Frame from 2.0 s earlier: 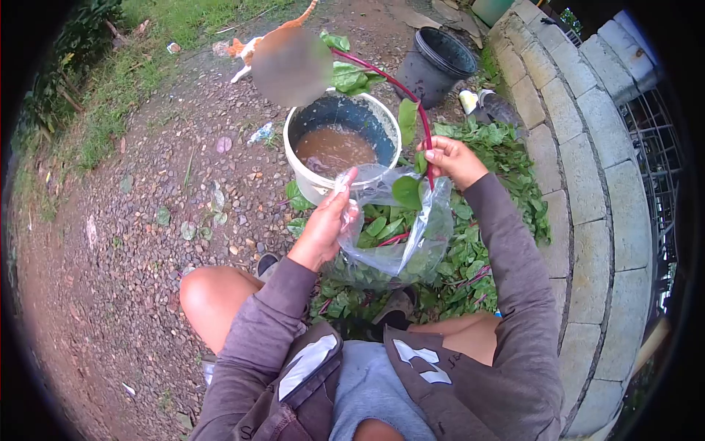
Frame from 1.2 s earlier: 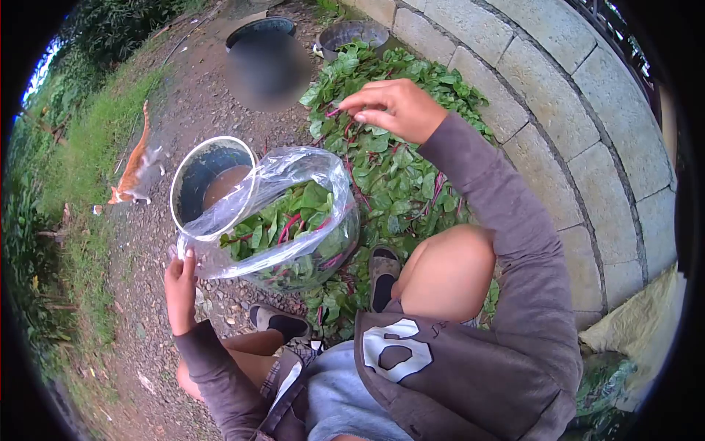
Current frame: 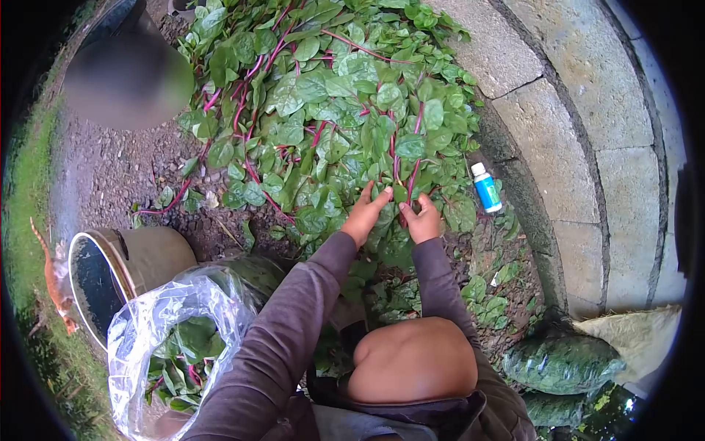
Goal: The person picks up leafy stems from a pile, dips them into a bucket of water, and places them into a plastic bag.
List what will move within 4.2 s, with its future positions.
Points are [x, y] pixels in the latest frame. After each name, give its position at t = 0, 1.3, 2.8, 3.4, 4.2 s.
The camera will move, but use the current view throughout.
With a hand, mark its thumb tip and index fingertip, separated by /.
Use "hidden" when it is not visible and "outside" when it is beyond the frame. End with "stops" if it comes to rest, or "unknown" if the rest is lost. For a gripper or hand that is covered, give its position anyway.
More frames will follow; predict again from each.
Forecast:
bunch of red leafy stems: [358, 165] [316, 191] [285, 198] [295, 212] [304, 215]
left hand: [387, 190]/[373, 186] [335, 220]/[325, 212] [318, 215]/[322, 220] [320, 231]/[323, 230] [327, 235]/[329, 236]
right hand: [403, 205]/[411, 201] [421, 192]/[417, 185] [345, 223]/[350, 213] [344, 243]/[351, 243] [356, 223]/[357, 218]

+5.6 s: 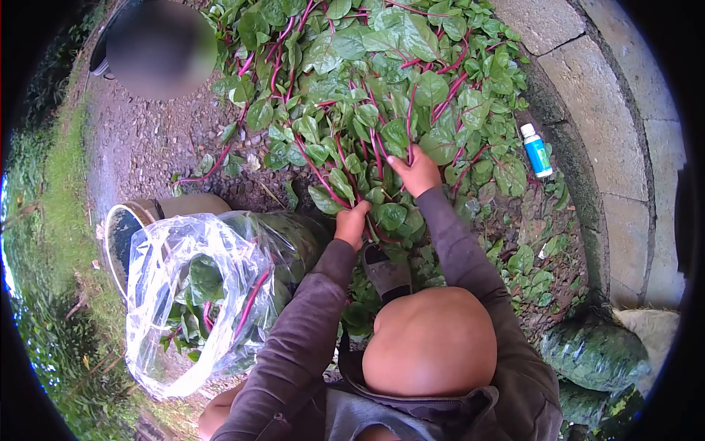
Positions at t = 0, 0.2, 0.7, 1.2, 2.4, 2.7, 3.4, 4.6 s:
small bunch of red leafy stems: [394, 127] [380, 121] [388, 112] [367, 141] hidden hidden hidden hidden
red leafy stem: hidden hidden hidden hidden [445, 98] [445, 98] [445, 98] [364, 173]
left hand: [368, 204]/[369, 202] [370, 206]/[372, 205] [353, 197]/[354, 195] [370, 196]/[371, 192] [368, 202]/[369, 203] [375, 196]/[379, 198] [369, 189]/[372, 190] [362, 197]/[368, 206]
right hand: [391, 160]/[406, 151] [374, 163]/[393, 149] [401, 158]/[411, 142] [380, 184]/[374, 167] [406, 151]/[405, 134] [418, 167]/[414, 155] [384, 202]/[373, 189] [390, 203]/[395, 199]

